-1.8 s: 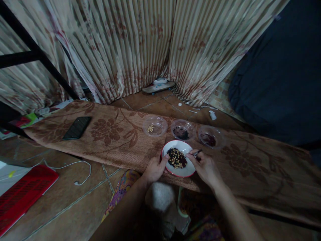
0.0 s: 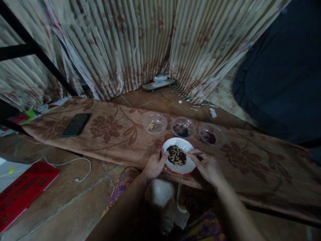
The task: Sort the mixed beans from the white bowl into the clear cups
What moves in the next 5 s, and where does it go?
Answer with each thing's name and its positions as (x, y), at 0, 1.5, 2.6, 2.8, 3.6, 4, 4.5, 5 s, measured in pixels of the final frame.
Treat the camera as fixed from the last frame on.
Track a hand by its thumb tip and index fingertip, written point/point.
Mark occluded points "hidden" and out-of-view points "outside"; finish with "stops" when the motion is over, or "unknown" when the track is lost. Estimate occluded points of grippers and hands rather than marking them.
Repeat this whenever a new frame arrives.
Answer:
metal tweezers: (194, 154) (197, 152) (196, 153) (196, 152) (219, 147) (197, 156) stops
right hand: (189, 155)/(187, 157) (198, 151)/(196, 152) (195, 152)/(193, 153) (196, 152)/(195, 153) (214, 146)/(213, 148) (196, 154)/(195, 156) stops

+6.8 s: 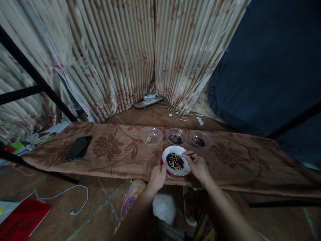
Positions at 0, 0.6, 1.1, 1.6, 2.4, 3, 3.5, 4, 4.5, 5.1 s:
metal tweezers: (187, 155) (186, 155) (194, 149) (168, 133) (185, 152) (182, 150) (177, 153) (176, 154) (176, 156) (179, 152)
right hand: (184, 155)/(183, 156) (183, 155)/(182, 157) (188, 148)/(188, 151) (165, 131)/(165, 133) (182, 152)/(181, 153) (179, 152)/(177, 153) (174, 155)/(171, 155) (173, 156)/(170, 155) (173, 157)/(170, 156) (175, 154)/(174, 153)

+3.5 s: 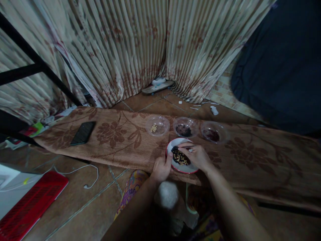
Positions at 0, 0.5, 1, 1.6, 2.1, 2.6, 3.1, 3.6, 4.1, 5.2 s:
metal tweezers: (184, 147) (183, 148) (183, 150) (186, 146) (204, 132) (194, 144) (185, 147) (183, 148) (189, 141) (190, 148)
right hand: (180, 148)/(177, 149) (179, 149)/(176, 149) (179, 151)/(176, 150) (182, 148)/(181, 146) (197, 131)/(197, 130) (188, 146)/(186, 144) (182, 148)/(178, 146) (180, 149)/(178, 148) (187, 142)/(187, 141) (184, 149)/(181, 148)

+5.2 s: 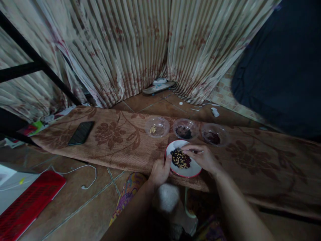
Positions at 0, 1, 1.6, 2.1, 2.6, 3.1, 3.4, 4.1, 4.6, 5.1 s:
metal tweezers: (190, 151) (187, 152) (187, 152) (199, 136) (194, 146) (189, 149) (187, 149) (191, 145) (202, 136) (195, 150)
right hand: (184, 152)/(180, 151) (182, 154)/(178, 151) (182, 154)/(178, 151) (195, 136)/(193, 136) (188, 147)/(186, 146) (184, 150)/(181, 148) (183, 150)/(181, 150) (188, 147)/(186, 145) (196, 135)/(195, 134) (190, 153)/(188, 151)

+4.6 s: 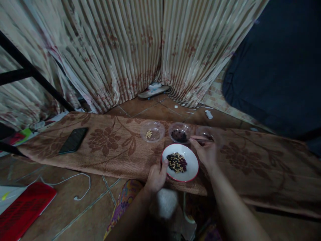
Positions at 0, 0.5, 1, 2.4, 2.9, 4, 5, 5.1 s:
metal tweezers: (197, 139) (191, 153) (188, 153) (187, 154) (196, 137) (189, 156) stops
right hand: (191, 138)/(190, 138) (186, 156)/(184, 155) (184, 155)/(181, 155) (182, 156)/(180, 155) (191, 136)/(190, 135) (182, 159)/(180, 158) stops

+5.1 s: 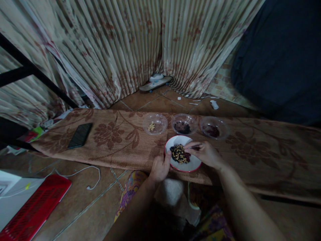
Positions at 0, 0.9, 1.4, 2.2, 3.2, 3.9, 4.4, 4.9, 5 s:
metal tweezers: (191, 147) (205, 134) (196, 147) (194, 148) (204, 129) (194, 145) stops
right hand: (186, 150)/(183, 150) (197, 135)/(195, 135) (190, 150)/(187, 148) (188, 152)/(185, 151) (197, 128)/(196, 127) (188, 148)/(187, 147) stops

